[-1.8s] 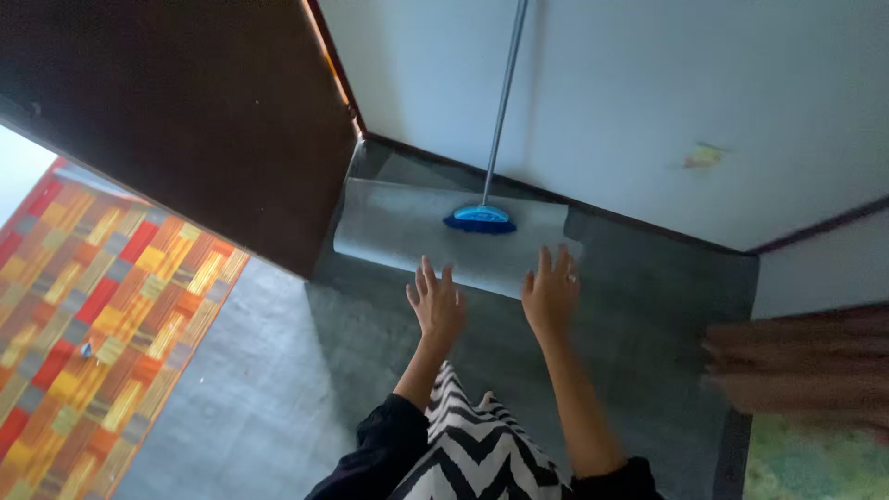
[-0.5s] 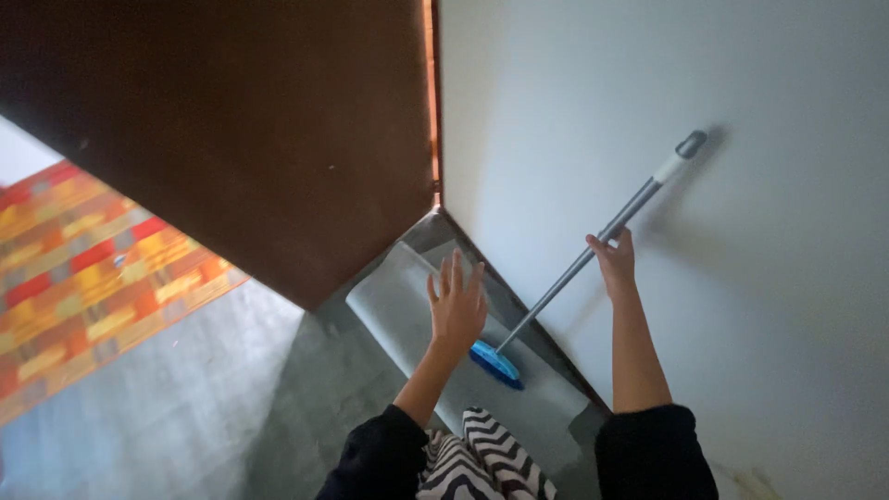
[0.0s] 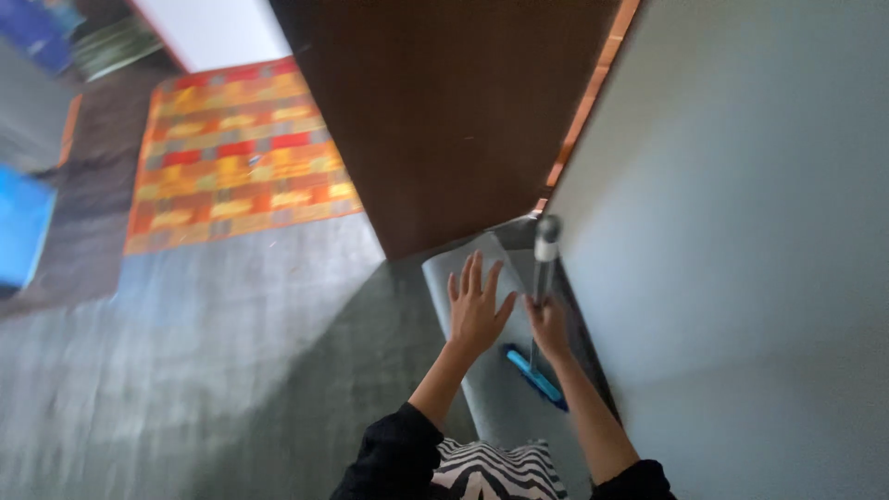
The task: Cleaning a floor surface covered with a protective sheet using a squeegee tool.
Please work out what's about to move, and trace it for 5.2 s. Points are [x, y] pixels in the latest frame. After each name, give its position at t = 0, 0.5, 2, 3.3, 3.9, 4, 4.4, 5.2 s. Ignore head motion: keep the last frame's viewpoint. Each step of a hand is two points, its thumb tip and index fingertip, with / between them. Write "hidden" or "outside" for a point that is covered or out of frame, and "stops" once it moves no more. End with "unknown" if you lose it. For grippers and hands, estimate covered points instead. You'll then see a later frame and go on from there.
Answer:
blue broom with silver handle: [539, 312] [326, 317] outside outside outside outside outside outside
left hand: [513, 295]/[498, 263] [294, 295]/[257, 278] outside outside outside outside outside outside
right hand: [526, 299]/[532, 306] [327, 309]/[333, 311] outside outside outside outside outside outside

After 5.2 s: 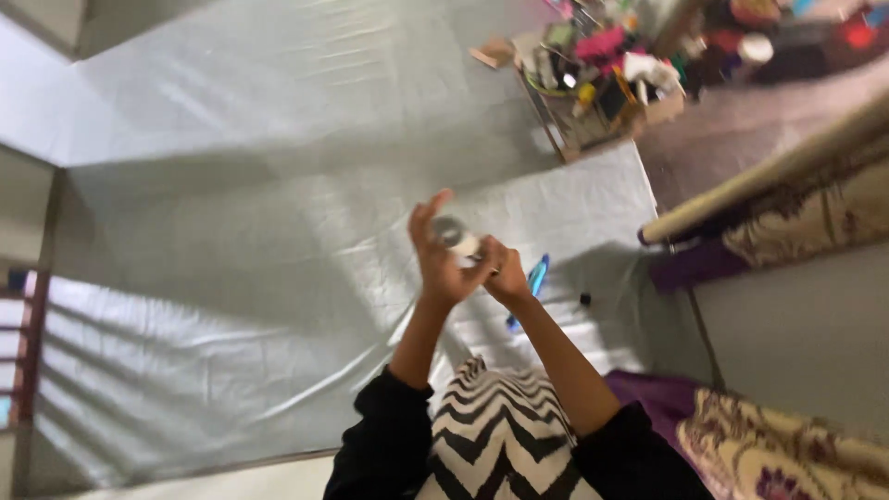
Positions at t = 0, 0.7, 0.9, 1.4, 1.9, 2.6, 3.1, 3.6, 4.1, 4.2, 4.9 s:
blue broom with silver handle: [492, 267] [560, 277] [573, 276] [580, 251] [743, 225] [670, 250] [673, 215] [632, 145] [648, 130] [653, 129] [613, 138]
left hand: [492, 242]/[468, 235] [531, 252]/[517, 253] [543, 253]/[529, 255] [581, 230]/[585, 209] [611, 210]/[630, 189] [688, 200]/[716, 178] [668, 188]/[681, 178] [633, 125]/[637, 110] [682, 72]/[680, 76] [683, 74]/[677, 80] [656, 80]/[635, 94]
right hand: [473, 258]/[476, 248] [536, 276]/[538, 271] [551, 277]/[553, 272] [570, 244]/[570, 242] [754, 202]/[747, 209] [657, 241]/[655, 212] [647, 216]/[653, 211] [608, 155]/[612, 138] [626, 143]/[633, 141] [627, 147]/[636, 148] [587, 160]/[597, 154]

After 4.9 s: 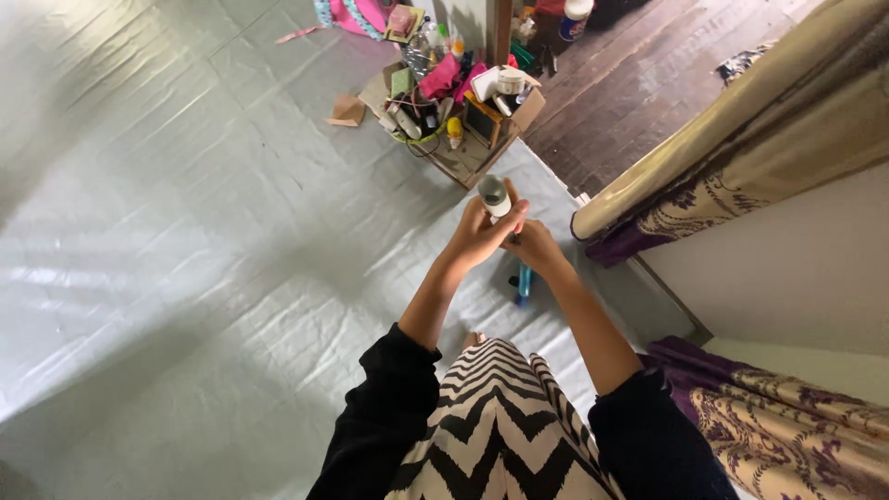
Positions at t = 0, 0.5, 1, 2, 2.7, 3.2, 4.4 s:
blue broom with silver handle: [511, 236] [512, 220] [597, 267] [543, 304] [443, 317] [502, 327] [446, 244]
left hand: [526, 204]/[513, 220] [546, 227]/[520, 230] [643, 250]/[615, 264] [562, 288]/[545, 314] [448, 330]/[421, 354] [467, 342]/[469, 352] [423, 252]/[427, 253]
right hand: [497, 243]/[503, 230] [493, 222]/[494, 210] [574, 262]/[588, 252] [528, 313]/[530, 313] [440, 323]/[445, 323] [506, 320]/[498, 315] [459, 257]/[438, 251]

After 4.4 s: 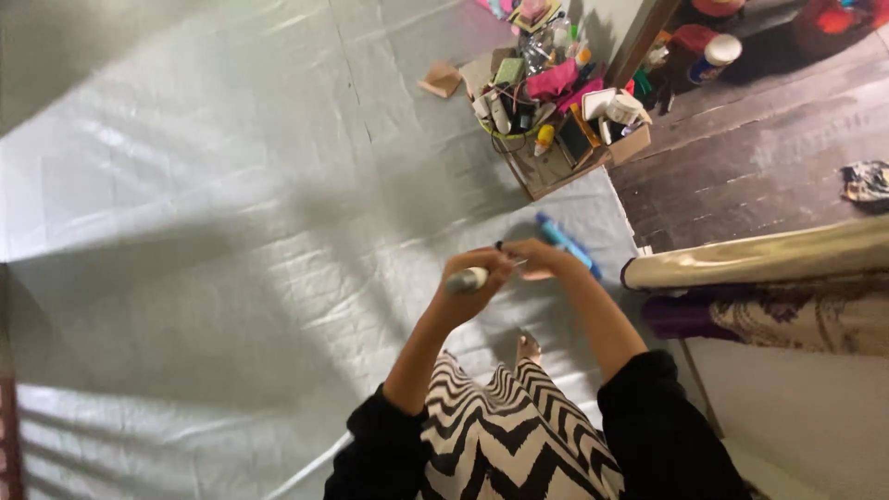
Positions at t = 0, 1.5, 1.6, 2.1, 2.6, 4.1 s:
blue broom with silver handle: [520, 261] [549, 256] [556, 251] [562, 245] [502, 248] [486, 251]
left hand: [508, 270]/[509, 272] [515, 245]/[497, 261] [523, 246]/[500, 261] [534, 245]/[535, 248] [487, 240]/[484, 254] [459, 248]/[458, 265]
right hand: [519, 273]/[500, 259] [550, 265]/[544, 252] [555, 261]/[553, 248] [556, 255]/[556, 239] [491, 256]/[489, 248] [482, 262]/[478, 256]

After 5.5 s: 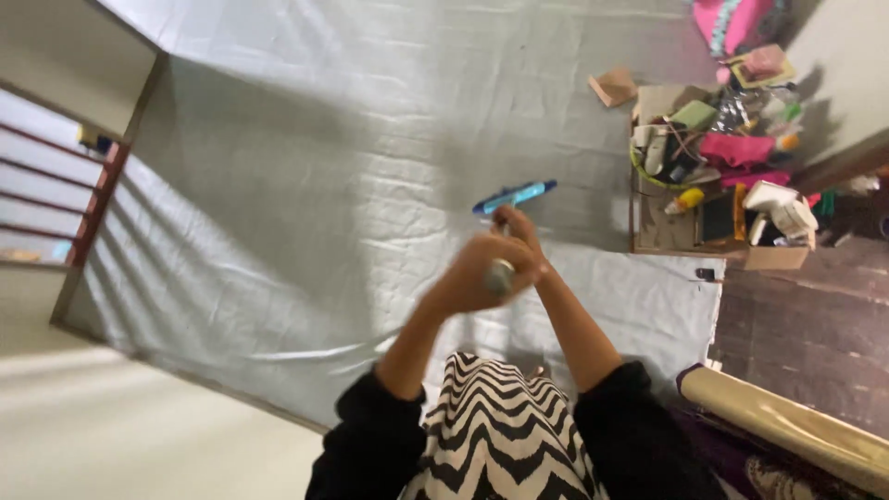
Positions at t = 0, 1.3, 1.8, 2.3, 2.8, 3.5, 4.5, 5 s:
blue broom with silver handle: [506, 236] [232, 400] [267, 420] [310, 305] [158, 449] [258, 312] [178, 292] [71, 331]
left hand: [535, 272]/[530, 276] [137, 420]/[147, 425] [226, 450]/[224, 449] [298, 397]/[291, 395] [132, 426]/[132, 441] [208, 368]/[213, 368] [106, 320]/[117, 324] outside
right hand: [491, 222]/[490, 205] [275, 396]/[280, 388] [302, 426]/[306, 413] [334, 301]/[331, 300] [197, 428]/[195, 444] [298, 300]/[291, 300] [230, 289]/[222, 290] [133, 336]/[123, 332]

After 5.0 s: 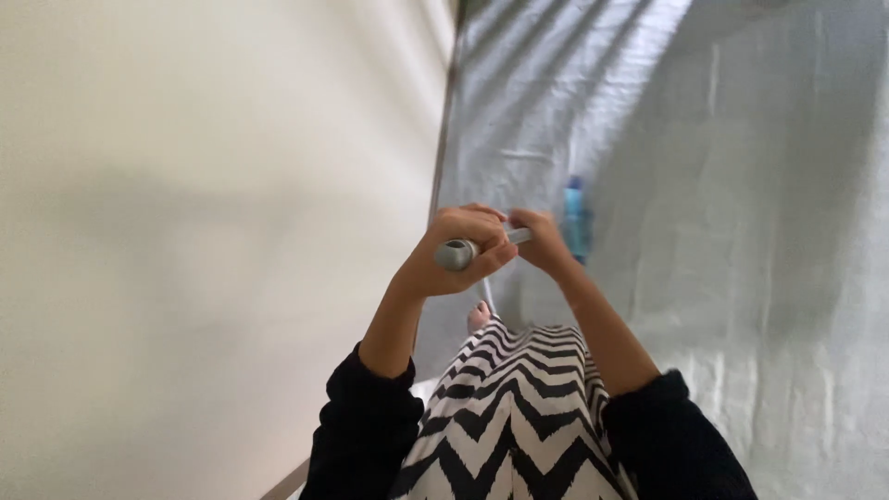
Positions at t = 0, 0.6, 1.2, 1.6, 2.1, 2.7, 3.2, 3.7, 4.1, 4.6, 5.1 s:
blue broom with silver handle: [520, 236] [458, 242] [491, 257] [492, 236] [457, 251] [532, 241] [487, 133] [591, 151] [519, 38] outside [658, 35]
left hand: [513, 249]/[490, 266] [467, 258]/[447, 268] [495, 268]/[476, 284] [543, 266]/[538, 266] [465, 269]/[459, 272] [479, 244]/[481, 252] [539, 135]/[514, 137] [558, 121]/[555, 130] outside outside outside
right hand: [506, 235]/[510, 219] [439, 243]/[438, 235] [481, 245]/[481, 241] [473, 227]/[467, 226] [447, 242]/[444, 234] [529, 239]/[526, 227] [479, 131]/[471, 132] [587, 174]/[586, 174] [505, 84]/[504, 82] [520, 26]/[520, 21] [641, 75]/[636, 72]

